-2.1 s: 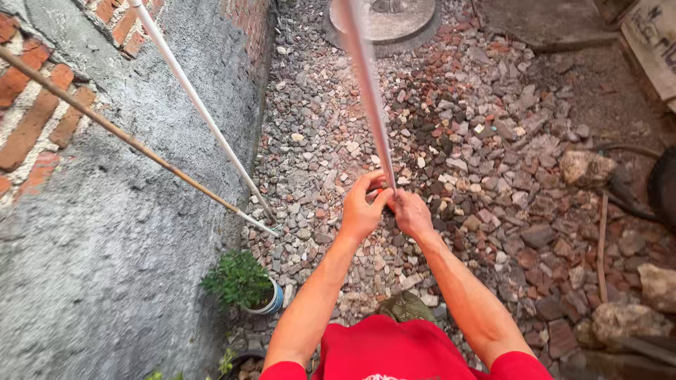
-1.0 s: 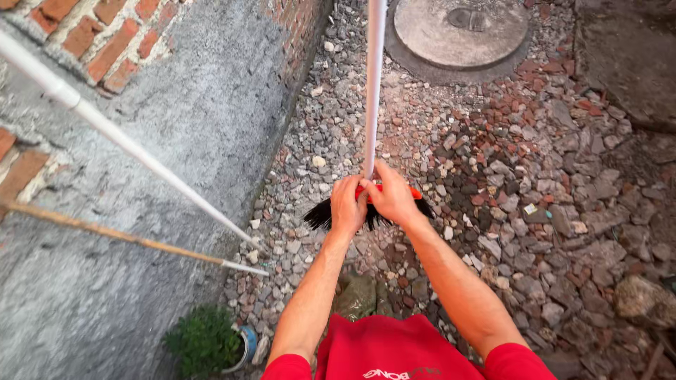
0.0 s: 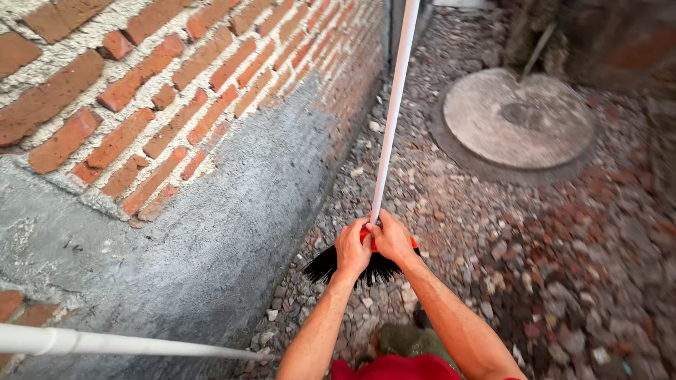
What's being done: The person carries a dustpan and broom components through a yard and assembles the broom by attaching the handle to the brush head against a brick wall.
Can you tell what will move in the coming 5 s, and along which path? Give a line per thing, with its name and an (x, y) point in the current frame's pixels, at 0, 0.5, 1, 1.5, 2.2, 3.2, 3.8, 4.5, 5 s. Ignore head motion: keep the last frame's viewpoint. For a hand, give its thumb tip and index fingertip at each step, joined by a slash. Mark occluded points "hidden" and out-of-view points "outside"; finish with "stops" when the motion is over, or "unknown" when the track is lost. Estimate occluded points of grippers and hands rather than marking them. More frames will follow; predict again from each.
broom with red head, black bristles and gray handle: (377, 204) (369, 145) (324, 110) (252, 94) (215, 70) (214, 68) (211, 73) (205, 86) (205, 86)
left hand: (370, 233)/(369, 220) (375, 175)/(370, 163) (340, 143)/(326, 125) (272, 126)/(249, 100) (244, 111)/(217, 84) (243, 104)/(216, 79) (238, 111)/(212, 82) (257, 119)/(223, 102) (298, 153)/(269, 148)
right hand: (370, 226)/(373, 216) (372, 165)/(370, 150) (335, 132)/(329, 107) (265, 114)/(254, 88) (234, 95)/(225, 77) (234, 89)/(226, 73) (231, 95)/(221, 79) (256, 109)/(242, 88) (292, 144)/(280, 126)

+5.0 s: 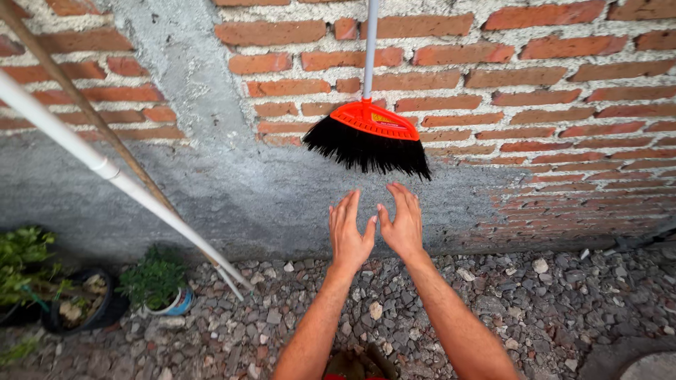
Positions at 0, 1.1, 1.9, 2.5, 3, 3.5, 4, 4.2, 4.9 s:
left hand: (373, 219)/(356, 190) (321, 273)/(317, 255) (348, 185)/(346, 176) (332, 142)/(322, 121) (333, 145)/(324, 123) (335, 154)/(324, 131) stops
right hand: (381, 206)/(389, 184) (345, 265)/(354, 249) (374, 177)/(378, 165) (366, 151)/(366, 143) (363, 156)/(365, 154) (366, 159)/(369, 154) (360, 151)/(363, 149) (363, 165)/(365, 163) (359, 159)/(362, 157)

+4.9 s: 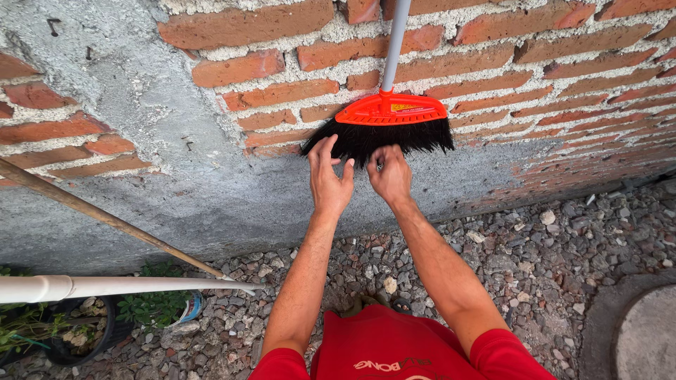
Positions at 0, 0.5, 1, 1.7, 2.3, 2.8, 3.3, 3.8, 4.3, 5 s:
broom with red head, black bristles and gray handle: (387, 100) (389, 105) (388, 101) (402, 134) (406, 153) (393, 151) (388, 128) (382, 130) (381, 121) (435, 156)
left hand: (351, 162)/(333, 135) (348, 157)/(331, 129) (348, 150)/(331, 120) (364, 157)/(347, 134) (400, 181)/(373, 140) (395, 130)/(386, 119) (396, 138)/(387, 127) (392, 142)/(381, 131) (390, 139)/(378, 129) (417, 184)/(418, 172)
right hand: (373, 161)/(376, 158) (383, 191)/(386, 193) (444, 151)/(460, 131) (465, 197)/(474, 192) (457, 272)/(456, 256) (441, 241)/(443, 233) (449, 239)/(450, 231) (447, 224)/(449, 209) (447, 212)/(445, 203) (442, 153)/(445, 124)

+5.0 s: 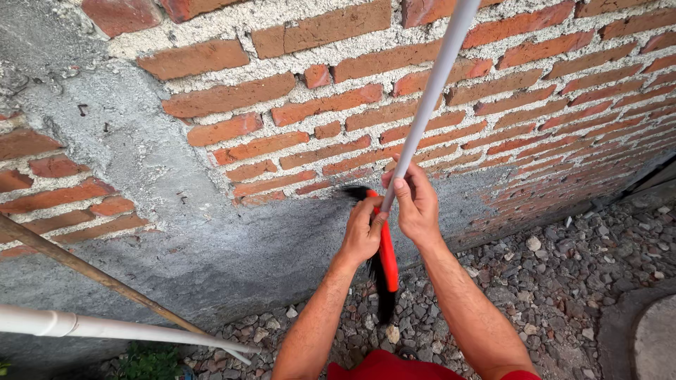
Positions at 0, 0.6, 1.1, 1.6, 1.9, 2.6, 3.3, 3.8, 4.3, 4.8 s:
broom with red head, black bristles and gray handle: (395, 186) (385, 124) (375, 82) (371, 92) (367, 124) (356, 147) (365, 144) (391, 147) (388, 140) (385, 147)
left hand: (386, 213)/(385, 202) (383, 195)/(379, 184) (378, 170)/(372, 159) (372, 167)/(368, 155) (353, 166)/(358, 154) (320, 203)/(307, 187) (340, 207)/(329, 191) (342, 191)/(326, 171) (340, 187)/(332, 174) (337, 197)/(330, 187)
right hand: (397, 180)/(396, 157) (375, 139)/(387, 113) (367, 102)/(383, 66) (361, 103)/(379, 65) (363, 134)/(368, 111) (396, 201)/(400, 190) (389, 181)/(391, 182) (406, 214)/(407, 215) (398, 217)/(400, 213) (384, 219)/(390, 210)

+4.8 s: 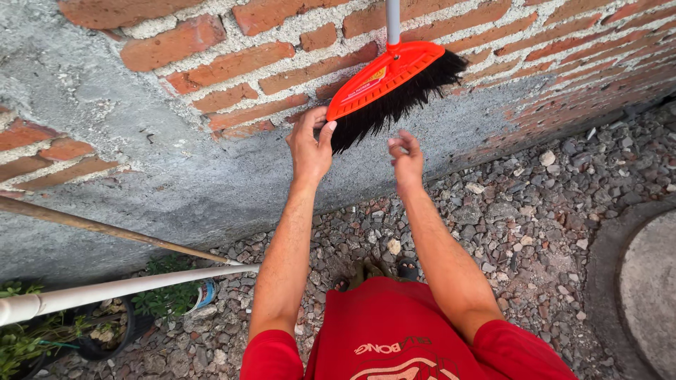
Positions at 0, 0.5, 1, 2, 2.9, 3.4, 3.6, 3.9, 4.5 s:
broom with red head, black bristles and gray handle: (394, 58) (399, 78) (397, 59) (391, 58) (368, 59) (368, 59) (368, 59) (368, 59) hidden
left hand: (333, 125)/(325, 111) (330, 130)/(324, 117) (343, 132)/(334, 120) (333, 130)/(324, 117) (355, 211)/(331, 195) (317, 267)/(299, 259) (287, 315)/(286, 321) outside outside
right hand: (389, 144)/(397, 133) (402, 143)/(413, 140) (341, 181)/(344, 170) (356, 168)/(357, 159) (375, 193)/(377, 170) (328, 253)/(316, 227) (295, 295)/(284, 280) (255, 379)/(235, 370) outside

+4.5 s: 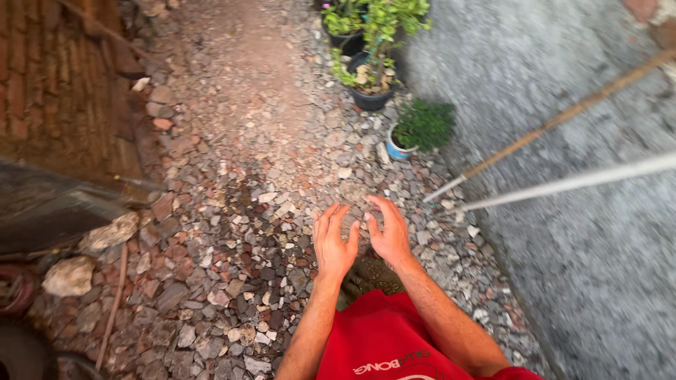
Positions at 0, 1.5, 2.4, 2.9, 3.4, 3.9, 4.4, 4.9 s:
left hand: (356, 224)/(346, 208) (255, 14)/outside outside outside outside outside outside outside
right hand: (368, 217)/(370, 198) (262, 16)/(263, 0) outside outside outside outside outside outside

